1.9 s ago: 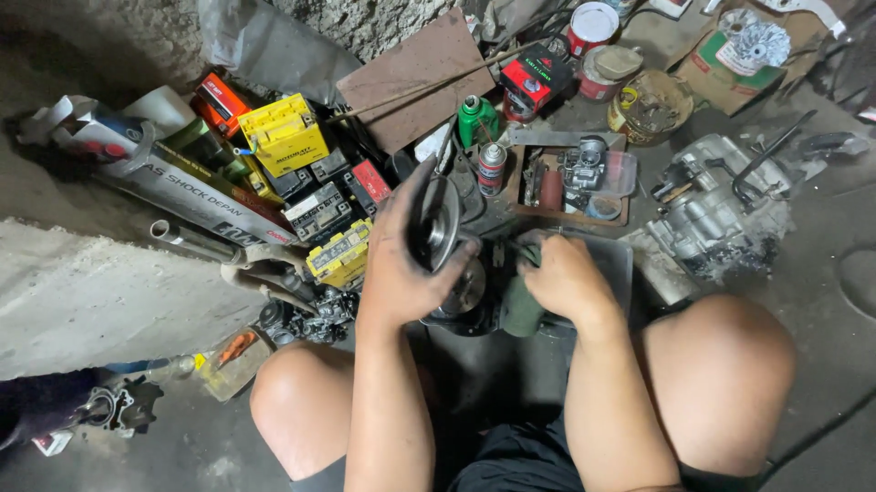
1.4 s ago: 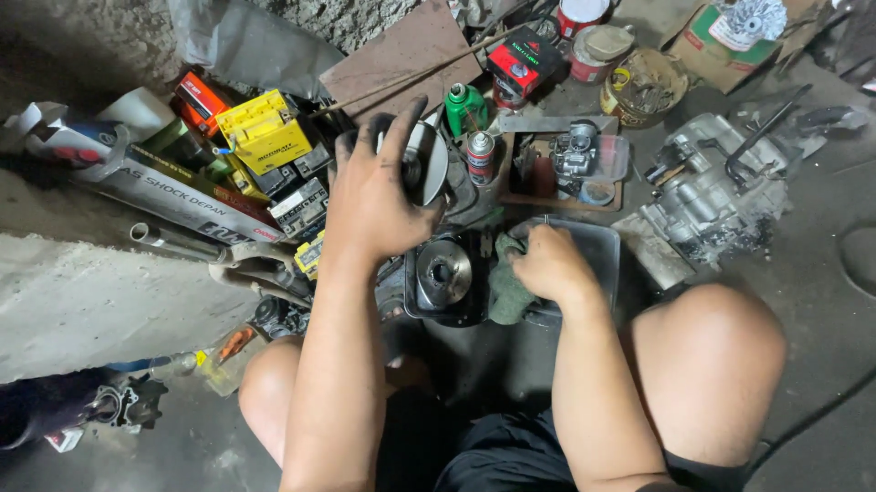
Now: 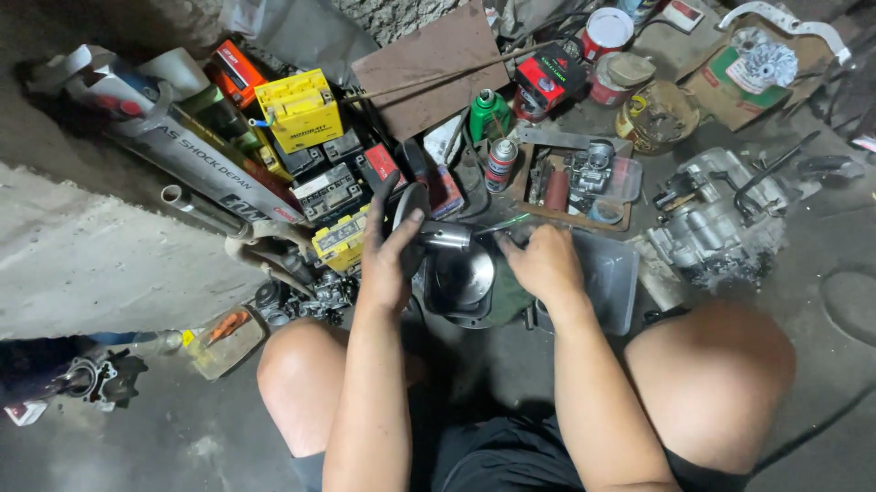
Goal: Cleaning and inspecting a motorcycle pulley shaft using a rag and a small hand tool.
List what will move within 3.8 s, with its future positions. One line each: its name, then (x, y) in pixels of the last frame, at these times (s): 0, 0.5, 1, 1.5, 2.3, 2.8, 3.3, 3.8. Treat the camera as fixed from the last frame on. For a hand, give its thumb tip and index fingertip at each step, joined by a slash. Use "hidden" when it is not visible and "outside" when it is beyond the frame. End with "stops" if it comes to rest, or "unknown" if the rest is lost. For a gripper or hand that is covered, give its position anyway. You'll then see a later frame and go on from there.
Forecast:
steel pulley half with long shaft: (422, 227) (478, 256) (522, 255) (514, 258) (471, 247) (487, 266) (494, 279) (454, 252)
left hand: (424, 207)/(397, 170) (509, 287)/(476, 192) (438, 223)/(423, 252) (448, 229)/(428, 186) (527, 279)/(498, 230) (472, 272)/(456, 242) (448, 266)/(436, 241) (433, 263)/(423, 240)
right hand: (499, 239)/(512, 242) (465, 284)/(465, 235) (492, 280)/(492, 239) (492, 266)/(490, 234) (513, 265)/(506, 244) (478, 255)/(513, 190) (467, 264)/(522, 176) (532, 219)/(524, 184)

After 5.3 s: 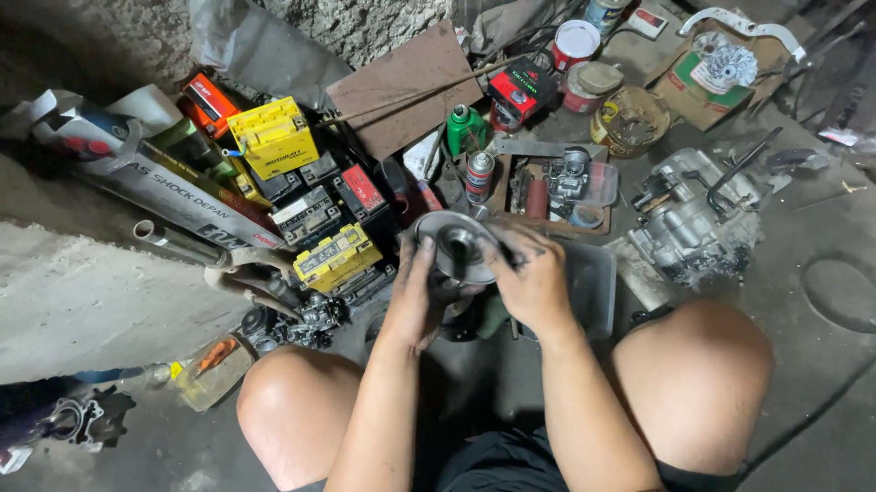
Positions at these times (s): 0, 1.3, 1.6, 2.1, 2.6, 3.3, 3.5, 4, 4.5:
steel pulley half with long shaft: (460, 249) (464, 277) (468, 279) (456, 271) (436, 277) (463, 270) (452, 264) (421, 259) (417, 259)
green rag: (493, 314) hidden hidden hidden hidden hidden hidden (489, 300) (499, 283)
left hand: (432, 221)/(408, 222) (488, 326)/(449, 214) (492, 329)/(456, 216) (472, 306)/(440, 214) (389, 244)/(445, 235) (480, 283)/(448, 210) (484, 297)/(442, 210) (445, 272)/(387, 203) (435, 270)/(382, 199)
right hand: (481, 238)/(477, 227) (468, 270)/(482, 260) (474, 281)/(473, 269) (506, 218)/(508, 236) (457, 268)/(462, 266) (514, 221)/(484, 238) (499, 227)/(485, 245) (500, 289)/(515, 264) (502, 260)/(528, 256)

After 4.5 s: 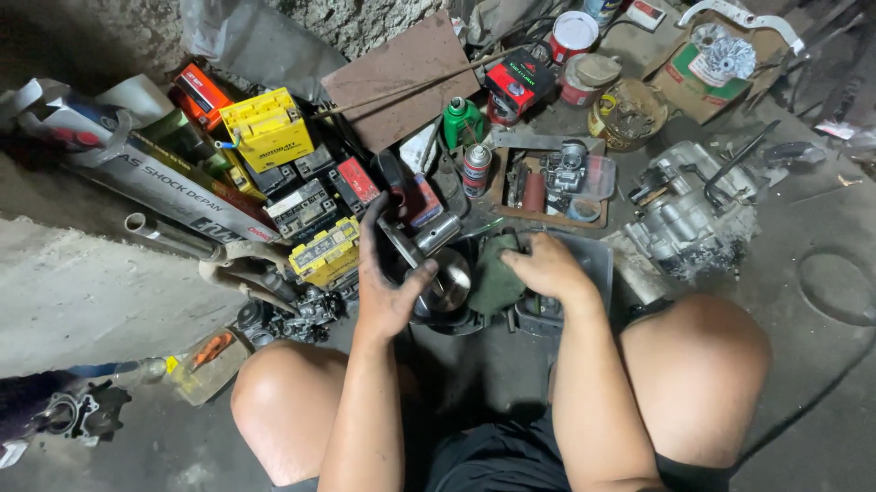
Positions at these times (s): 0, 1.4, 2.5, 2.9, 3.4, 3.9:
steel pulley half with long shaft: (415, 251) (446, 279) (448, 273) (456, 271) (431, 281) (434, 264)
green rag: (497, 276) (487, 261) (489, 252) (495, 243) (475, 259) (483, 235)
left hand: (433, 262)/(379, 190) (461, 272)/(434, 199) (464, 281)/(438, 197) (474, 301)/(444, 198) (425, 221)/(443, 222) (434, 217)/(423, 212)
right hand: (500, 253)/(526, 249) (476, 297)/(471, 264) (473, 292)/(472, 243) (501, 230)/(488, 218) (463, 295)/(459, 258) (483, 235)/(485, 214)

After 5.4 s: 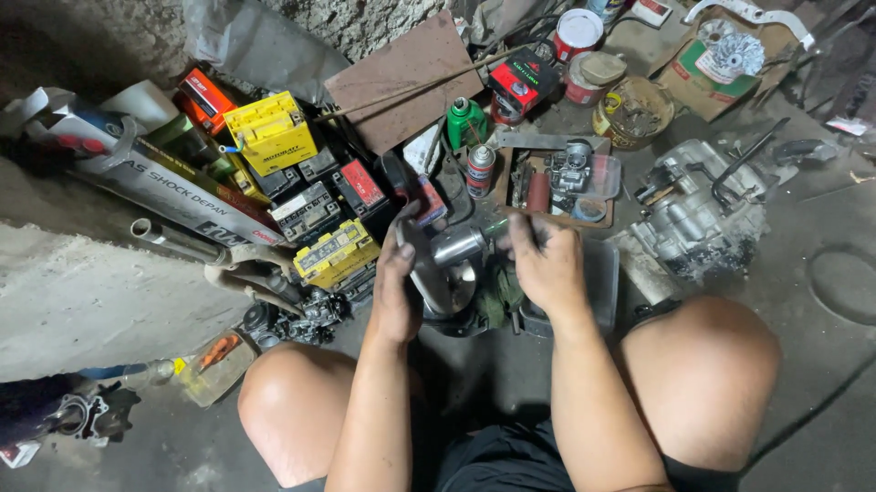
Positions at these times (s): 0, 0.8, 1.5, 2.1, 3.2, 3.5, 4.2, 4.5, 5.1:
steel pulley half with long shaft: (433, 262) (475, 277) (456, 265) (436, 267) (403, 256) (402, 254) (405, 254) (408, 247) (433, 257)
green rag: (502, 284) (502, 284) (502, 284) (502, 284) (498, 298) (499, 284) (440, 286) (450, 284) (494, 256)
left hand: (415, 245)/(419, 197) (517, 321)/(461, 196) (458, 305)/(405, 194) (380, 243)/(442, 220) (336, 247)/(405, 203) (337, 249)/(397, 198) (340, 245)/(389, 213) (344, 240)/(383, 200) (379, 250)/(432, 202)
right hand: (514, 218)/(500, 245) (494, 208)/(481, 229) (468, 246)/(470, 235) (502, 241)/(511, 238) (506, 290)/(506, 267) (511, 284)/(509, 259) (443, 313)/(427, 292) (439, 307)/(426, 287) (471, 256)/(477, 215)

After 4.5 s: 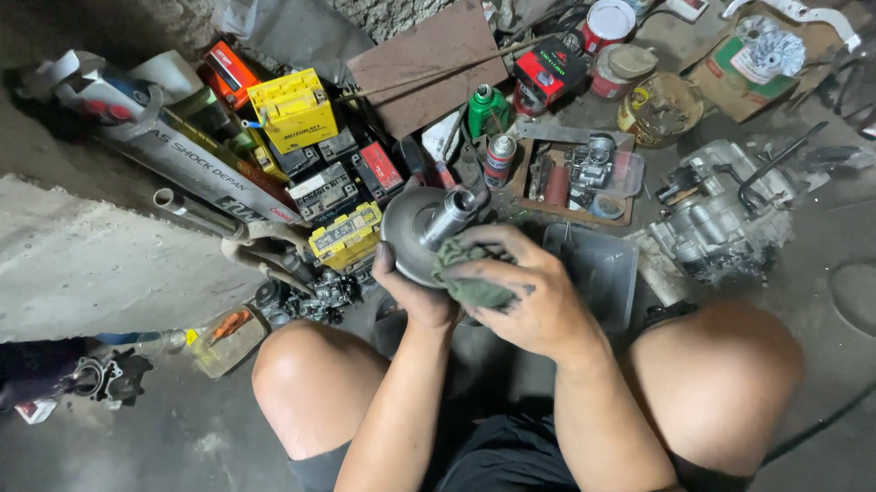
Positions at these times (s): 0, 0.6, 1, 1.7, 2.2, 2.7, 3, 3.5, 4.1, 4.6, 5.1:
steel pulley half with long shaft: (427, 235) (455, 247) (486, 265) (495, 273) (451, 244) (437, 240) (441, 242) (462, 249) (459, 246) (499, 235) (595, 251)
green rag: (474, 273) (522, 247) (539, 252) (528, 233) (531, 251) (536, 263) (515, 264) (541, 252) stops
left hand: (364, 224)/(404, 186) (399, 236)/(454, 190) (449, 228)/(506, 228) (472, 234)/(508, 240) (413, 223)/(461, 208) (404, 219)/(433, 211) (403, 215)/(444, 207) (420, 229)/(483, 206) (416, 226)/(476, 200) (473, 210)/(507, 204) (555, 238)/(547, 235)
right hand: (457, 297)/(446, 276) (493, 247)/(502, 205) (529, 260)/(510, 221) (501, 232)/(498, 206) (534, 234)/(543, 216) (539, 240)/(536, 219) (504, 254)/(516, 245) (527, 222)/(532, 227) (519, 227)/(526, 230) (513, 244)/(514, 217) (613, 258)/(614, 239)

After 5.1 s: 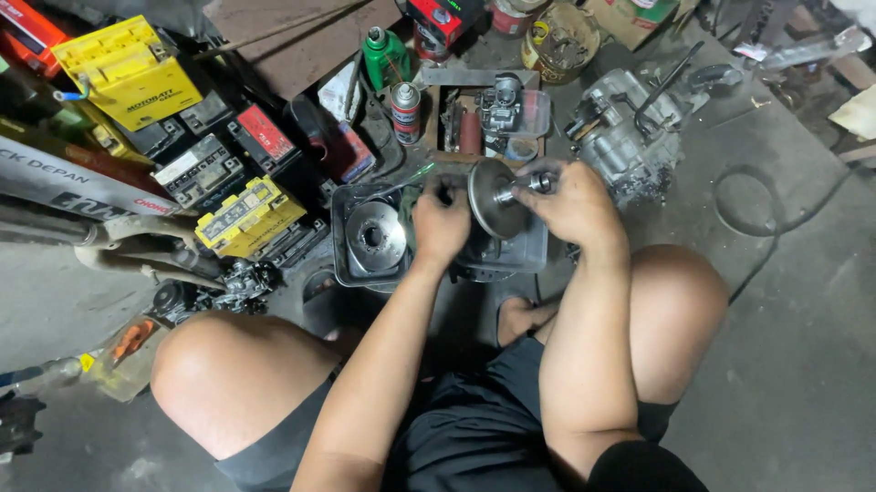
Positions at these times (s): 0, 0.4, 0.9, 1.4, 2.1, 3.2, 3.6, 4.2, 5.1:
steel pulley half with long shaft: (501, 195) (527, 198) (527, 207) (494, 227) (490, 228) (496, 227) (496, 227) (496, 227) hidden
steel pulley half with wide center hole: (374, 236) (374, 236) (374, 236) (374, 236) (374, 236) (381, 235) (383, 235) (369, 225) (334, 205)
left hand: (465, 188)/(459, 185) (487, 221)/(473, 213) (473, 219)/(465, 214) (441, 223)/(429, 227) (442, 223)/(440, 225) (371, 266)/(364, 204) (379, 271)/(372, 201) (397, 264)/(350, 193) (373, 215)/(312, 179)
right hand: (521, 200)/(521, 181) (541, 196)/(542, 180) (538, 205)/(537, 190) (512, 228)/(513, 214) (498, 235)/(490, 221) (411, 215)/(417, 204) (412, 222)/(415, 203) (414, 185)/(422, 173) (434, 179)/(427, 182)

